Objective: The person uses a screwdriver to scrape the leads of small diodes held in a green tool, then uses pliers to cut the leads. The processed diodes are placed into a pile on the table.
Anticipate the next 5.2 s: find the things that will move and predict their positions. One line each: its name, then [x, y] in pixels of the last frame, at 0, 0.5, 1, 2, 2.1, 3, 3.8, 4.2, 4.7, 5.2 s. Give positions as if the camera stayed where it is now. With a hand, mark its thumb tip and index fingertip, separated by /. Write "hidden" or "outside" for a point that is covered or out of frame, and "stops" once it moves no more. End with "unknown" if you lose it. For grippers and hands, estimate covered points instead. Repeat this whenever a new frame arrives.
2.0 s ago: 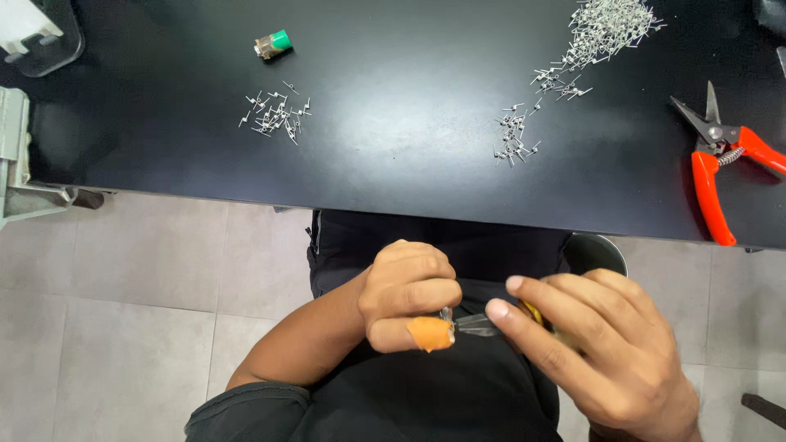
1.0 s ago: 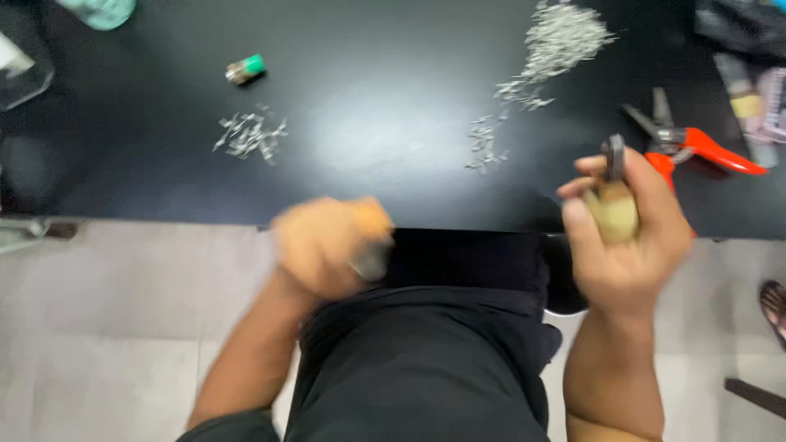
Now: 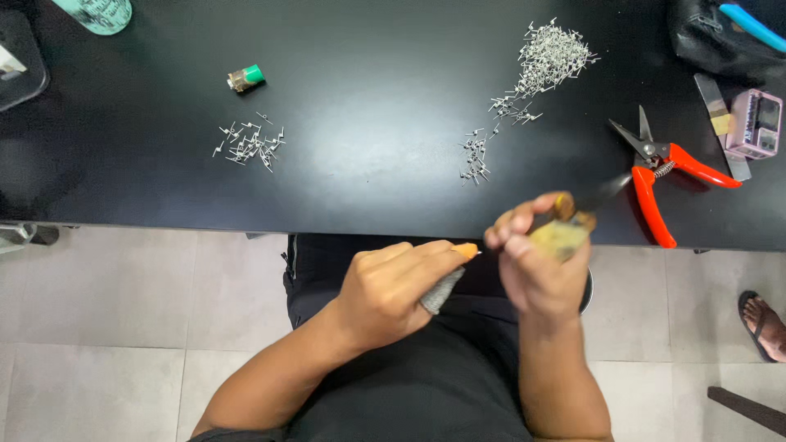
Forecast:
screwdriver with cream taped handle: [565, 231] [507, 256] [473, 282] [472, 282] [471, 281] [468, 281] [468, 289] [465, 285] [464, 291] [493, 292]
green-handled holder tool: [287, 193] [347, 223] [407, 253] [407, 253] [406, 252] [395, 250] [397, 242] [402, 248] [399, 246] [394, 246]
small diode with wire leads: [478, 253] [460, 241] [444, 231] [446, 231] [446, 229] [440, 231] [434, 226] [441, 235] [439, 234] [433, 238]
left hand: [449, 264]/[471, 252] [445, 252]/[467, 237] [439, 252]/[449, 222] [442, 252]/[451, 224] [442, 247]/[448, 223] [428, 247]/[443, 231] [416, 246]/[442, 228] [419, 253]/[442, 233] [424, 251]/[442, 236] [417, 250]/[436, 236]
right hand: [509, 238]/[541, 199] [473, 274]/[505, 225] [453, 291]/[459, 246] [453, 293]/[459, 246] [454, 293]/[459, 246] [452, 285]/[456, 243] [450, 298]/[455, 249] [447, 297]/[452, 249] [448, 304]/[454, 256] [462, 313]/[459, 262]

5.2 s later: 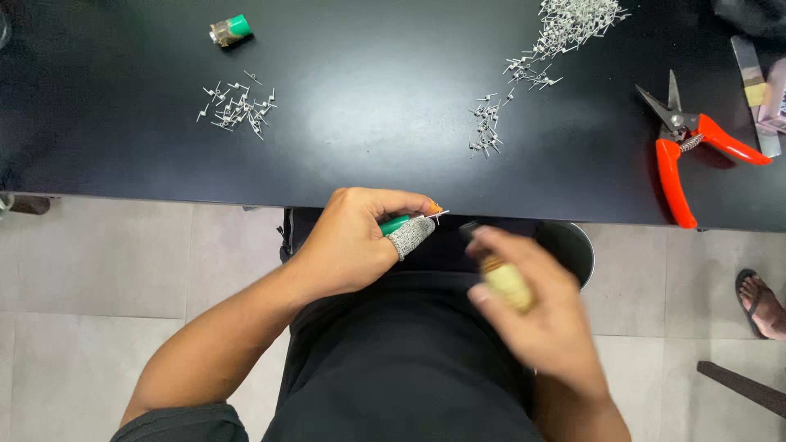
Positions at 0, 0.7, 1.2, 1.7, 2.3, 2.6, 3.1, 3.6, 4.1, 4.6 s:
screwdriver with cream taped handle: [500, 275] [528, 78] [589, 192] [524, 228] [473, 261] [474, 261] [472, 261] [470, 263] [474, 267] [474, 269]
green-handled holder tool: [395, 225] [266, 154] hidden hidden [404, 227] [404, 228] [396, 224] [396, 225] [396, 226] [414, 233]
small diode with wire leads: hidden hidden hidden [488, 217] [444, 203] [447, 206] [440, 208] [442, 207] [438, 206] [446, 214]
left hand: [420, 229]/[441, 215] [285, 146]/[285, 102] [467, 228]/[489, 217] [467, 224]/[486, 214] [441, 219]/[448, 198] [438, 221]/[451, 203] [424, 218]/[440, 202] [420, 230]/[441, 206] [409, 235]/[440, 210] [419, 222]/[442, 205]
right hand: [466, 295]/[464, 242] [512, 96]/[523, 68] [523, 202]/[555, 162] [480, 241]/[509, 208] [450, 270]/[459, 222] [451, 271]/[459, 224] [453, 270]/[457, 224] [451, 276]/[457, 229] [455, 281]/[459, 232] [457, 278]/[464, 230]

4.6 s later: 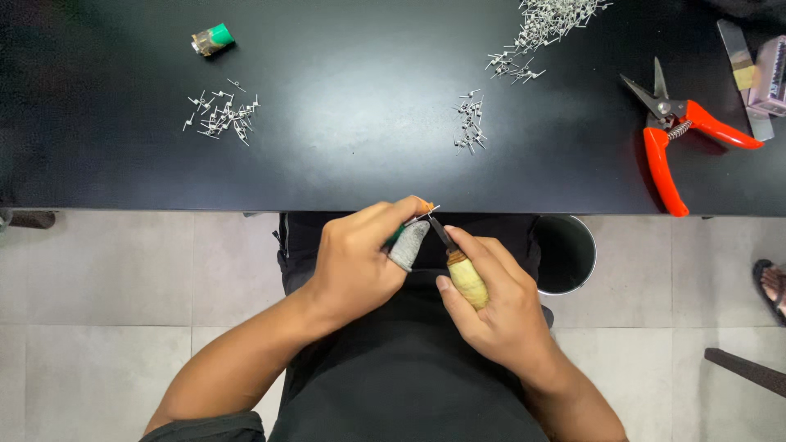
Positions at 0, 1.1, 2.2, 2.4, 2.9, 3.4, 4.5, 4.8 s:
screwdriver with cream taped handle: [461, 266] [464, 263] [469, 263] [499, 291] [476, 323] [521, 251] [502, 170] [490, 91]
green-handled holder tool: [398, 233] hidden hidden hidden hidden hidden [303, 167] [301, 168]
small diode with wire leads: [429, 214] [425, 209] [421, 226] [418, 253] [408, 350] hidden hidden hidden
left hand: [403, 223]/[424, 205] [385, 228]/[419, 216] [407, 231]/[407, 215] [405, 285]/[397, 266] [399, 340]/[393, 343] [359, 332]/[354, 320] [332, 157]/[322, 118] [331, 159]/[318, 122]
right hand: [444, 277]/[449, 229] [447, 278]/[448, 227] [472, 260]/[465, 226] [491, 277]/[480, 262] [478, 309]/[452, 313] [499, 260]/[471, 251] [515, 187]/[489, 156] [485, 124]/[479, 90]

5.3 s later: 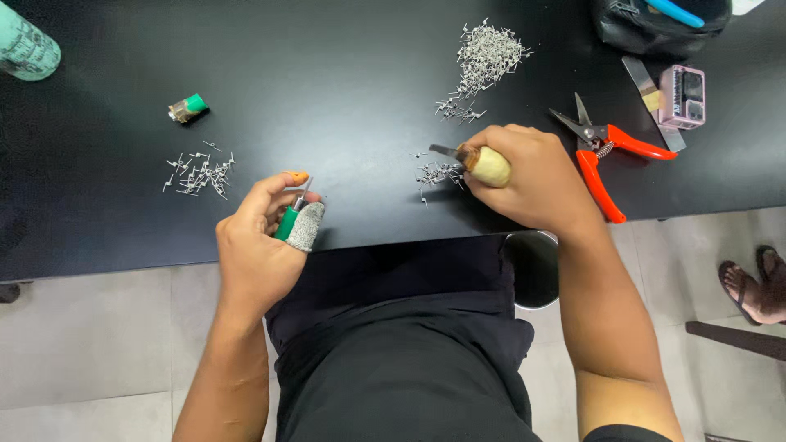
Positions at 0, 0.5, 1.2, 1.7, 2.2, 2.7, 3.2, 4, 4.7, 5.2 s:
screwdriver with cream taped handle: [479, 162] [423, 194] [511, 251] [452, 287] [442, 288] [441, 286] [439, 292] [441, 292] stops
green-handled holder tool: [289, 221] [297, 231] [340, 252] [372, 268] [371, 268] hidden hidden [364, 266] [362, 271] [373, 282]
small diode with wire leads: hidden hidden [449, 257] [405, 238] [405, 240] [407, 230] [402, 243] stops
left hand: [315, 208]/[303, 182] [324, 217]/[315, 194] [427, 278]/[451, 266] [411, 260]/[412, 235] [406, 260]/[408, 237] [370, 254]/[402, 231] [346, 276]/[393, 240] [381, 266]/[400, 243] [383, 268]/[393, 239] [370, 262]/[395, 250]
right hand: [471, 183]/[466, 160] [425, 206]/[422, 188] [459, 265]/[484, 230] [432, 298]/[437, 238] [424, 301]/[423, 254] stops

